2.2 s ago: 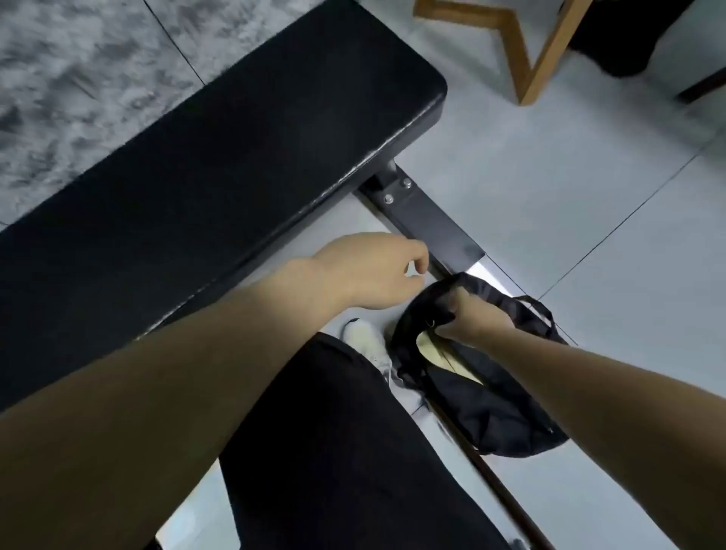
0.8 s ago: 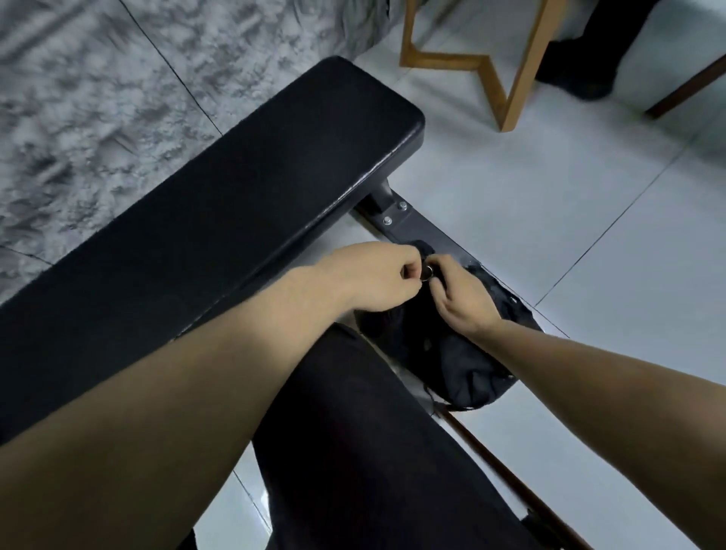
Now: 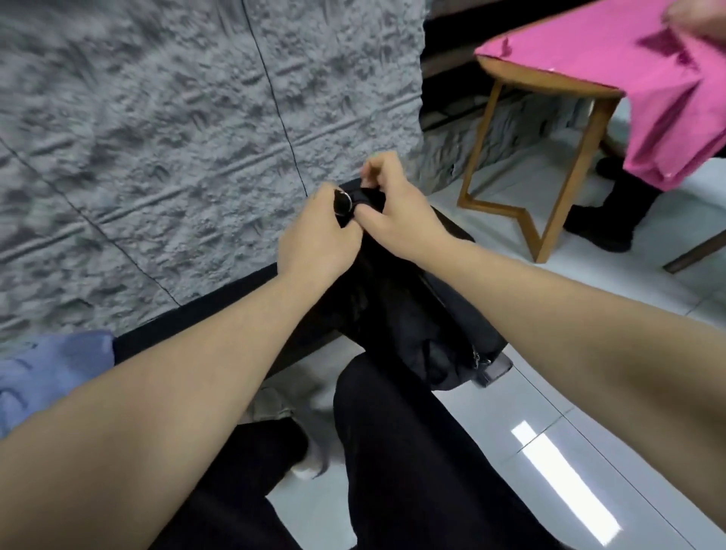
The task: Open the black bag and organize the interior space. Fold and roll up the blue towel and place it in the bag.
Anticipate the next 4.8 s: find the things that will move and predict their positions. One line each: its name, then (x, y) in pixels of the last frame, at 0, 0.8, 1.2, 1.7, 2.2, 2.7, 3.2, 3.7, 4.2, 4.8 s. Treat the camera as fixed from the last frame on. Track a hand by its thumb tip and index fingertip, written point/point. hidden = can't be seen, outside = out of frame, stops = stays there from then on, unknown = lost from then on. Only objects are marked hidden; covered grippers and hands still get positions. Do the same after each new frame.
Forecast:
black bag with tan lining: (408, 301) (331, 290) (345, 270) (356, 281) (353, 280) (353, 274) (351, 260) stops
blue towel: (68, 369) (68, 369) (68, 369) (68, 369) (68, 369) (68, 369) (68, 369) (68, 369) (68, 369) (105, 429)
left hand: (351, 215)/(346, 207) (214, 224)/(212, 232) (240, 242)/(235, 240) (291, 263)/(296, 248) (343, 309)/(336, 300) (343, 301)/(352, 307) (325, 273)/(330, 272) (195, 326)/(203, 319) (102, 406)/(93, 387) (49, 412)/(49, 393)
right hand: (359, 207)/(367, 178) (381, 230)/(384, 223) (348, 189)/(354, 177) (371, 214)/(371, 207) (344, 211)/(345, 216) (341, 216)/(342, 215) (338, 238)/(338, 244) (240, 258)/(244, 266) (147, 352)/(146, 362) (103, 405)/(111, 407)

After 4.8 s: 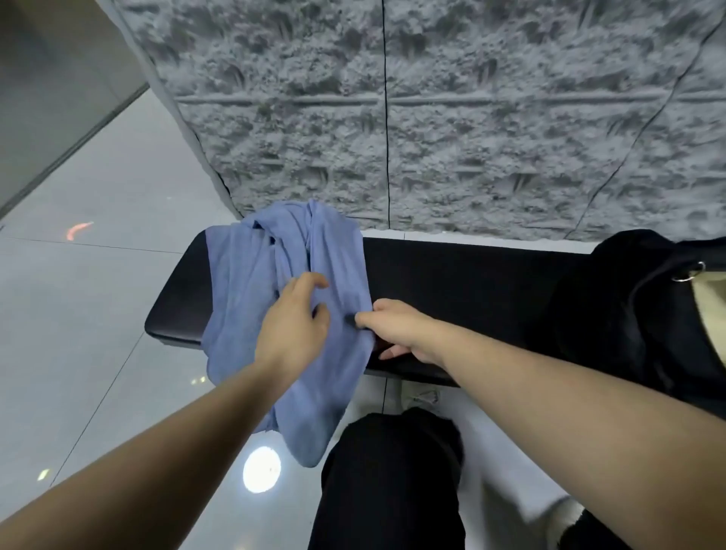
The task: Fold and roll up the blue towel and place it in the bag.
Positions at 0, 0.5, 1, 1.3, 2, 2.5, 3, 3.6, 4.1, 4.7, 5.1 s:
blue towel: (335, 335) (389, 329) (461, 346) (513, 360) (546, 335) (511, 335) (509, 356) (470, 316) (455, 326) stops
left hand: (319, 300)/(324, 279) (382, 297)/(387, 293) (513, 295)/(519, 282) (581, 328)/(609, 330) (555, 269)/(578, 312) (484, 296)/(484, 289) (499, 340)/(504, 324) (424, 254)/(412, 225) (405, 266)/(398, 251) (433, 350)/(424, 356) (408, 321)/(398, 339)
right hand: (356, 320)/(357, 325) (427, 314)/(445, 311) (498, 253)/(480, 288) (550, 289)/(559, 298) (639, 255)/(580, 239) (578, 280)/(571, 290) (504, 315)/(506, 302) (539, 227)/(539, 245) (524, 279)/(550, 263) (505, 349)/(484, 325) (533, 369)/(547, 371)

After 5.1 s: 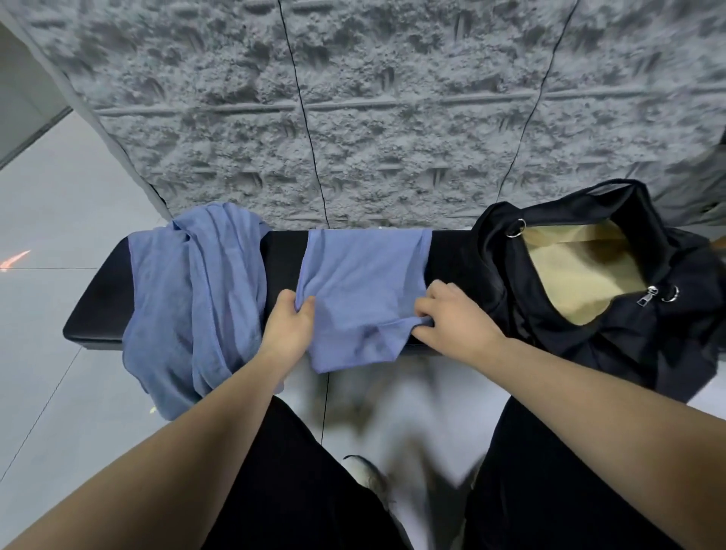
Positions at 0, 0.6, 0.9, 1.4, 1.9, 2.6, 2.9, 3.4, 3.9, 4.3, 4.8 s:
blue towel: (363, 297) (374, 299) (384, 301) (402, 304) (409, 308) (424, 323) (415, 331) (415, 347) (404, 351) (400, 326) (398, 282)
left hand: (309, 295)/(299, 311) (333, 319)/(319, 286) (336, 364)/(331, 340) (325, 336)/(344, 333) (313, 340)/(328, 336) (334, 363)/(330, 370) (318, 359)/(322, 361) (336, 364)/(317, 386) (341, 358)/(330, 376) (337, 296)/(328, 309) (329, 216)/(318, 224)
right hand: (419, 325)/(428, 325) (471, 320)/(459, 320) (481, 321)/(454, 322) (522, 346)/(509, 345) (502, 366)/(494, 341) (538, 342)/(570, 366) (505, 363)/(546, 359) (490, 380)/(538, 367) (462, 386)/(489, 372) (429, 311)/(447, 293) (445, 208)/(448, 215)

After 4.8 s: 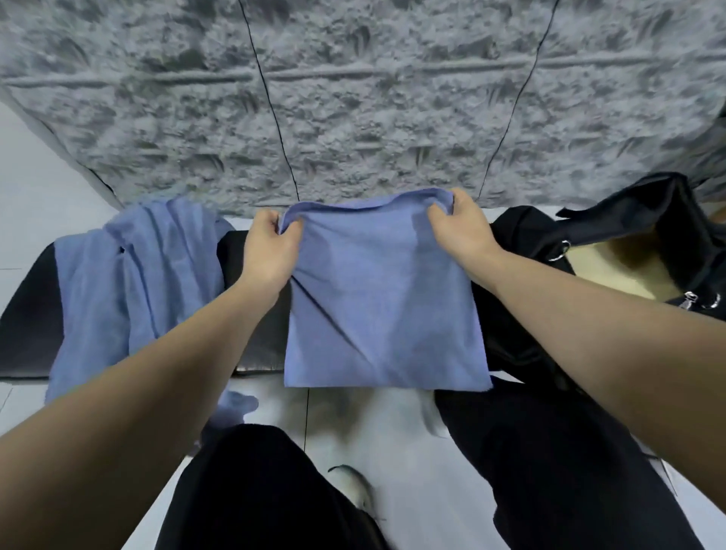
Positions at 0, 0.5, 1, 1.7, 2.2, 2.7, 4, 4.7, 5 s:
blue towel: (381, 297) (378, 316) (375, 304) (376, 311) (372, 311) (373, 314) (384, 319) (389, 318) (388, 326)
left hand: (296, 220)/(282, 232) (320, 257)/(310, 262) (287, 217)/(284, 227) (321, 219)/(317, 228) (322, 221)/(316, 231) (322, 232)/(335, 228) (330, 239)/(355, 219) (357, 244)/(366, 247) (357, 247)/(371, 254)
right hand: (435, 207)/(438, 214) (414, 254)/(413, 250) (438, 225)/(442, 232) (407, 247)/(401, 241) (408, 250)/(402, 251) (406, 252)/(418, 264) (398, 249)/(389, 257) (402, 238)/(399, 233) (373, 256)/(375, 266)

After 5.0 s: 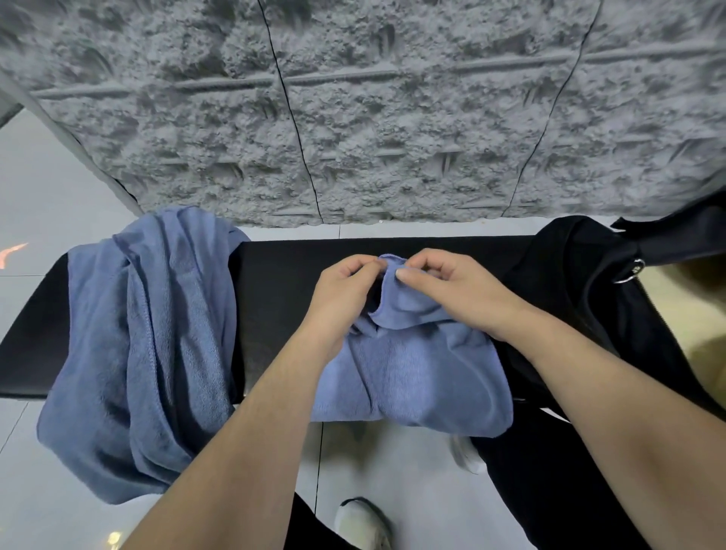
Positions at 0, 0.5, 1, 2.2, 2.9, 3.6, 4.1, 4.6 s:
blue towel: (414, 354) (414, 354) (415, 356) (386, 351) (378, 363) (371, 152) (382, 396) (392, 415)
left hand: (379, 262)/(395, 270) (388, 263)/(399, 274) (394, 263)/(403, 270) (178, 231)/(176, 234) (111, 233)/(112, 261) (133, 74)/(114, 84) (241, 411)/(216, 404) (255, 447)/(260, 453)
right hand: (398, 273)/(400, 284) (408, 269)/(408, 255) (403, 269)/(401, 234) (550, 186)/(565, 208) (614, 124)/(626, 151) (575, 100)/(551, 70) (531, 361)/(549, 351) (535, 430)/(549, 443)

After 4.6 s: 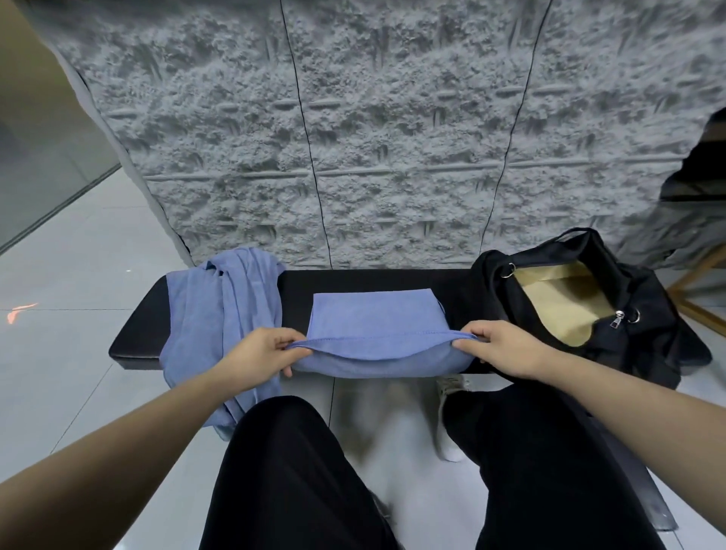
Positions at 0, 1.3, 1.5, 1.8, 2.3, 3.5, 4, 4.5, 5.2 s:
blue towel: (380, 335) (384, 318) (372, 317) (371, 320) (372, 319) (375, 318) (379, 318) stops
left hand: (309, 350)/(311, 353) (358, 289)/(356, 281) (404, 284)/(399, 283) (402, 313)/(412, 308) (420, 298)/(413, 316) (407, 300)/(413, 294) (416, 297)/(420, 289) (384, 328)/(374, 319) (360, 321)/(356, 312)
right hand: (454, 344)/(463, 353) (428, 290)/(428, 287) (414, 306)/(411, 304) (452, 299)/(439, 294) (443, 314)/(438, 315) (447, 280)/(457, 266) (446, 279)/(441, 266) (402, 304)/(392, 292) (412, 312)/(417, 310)

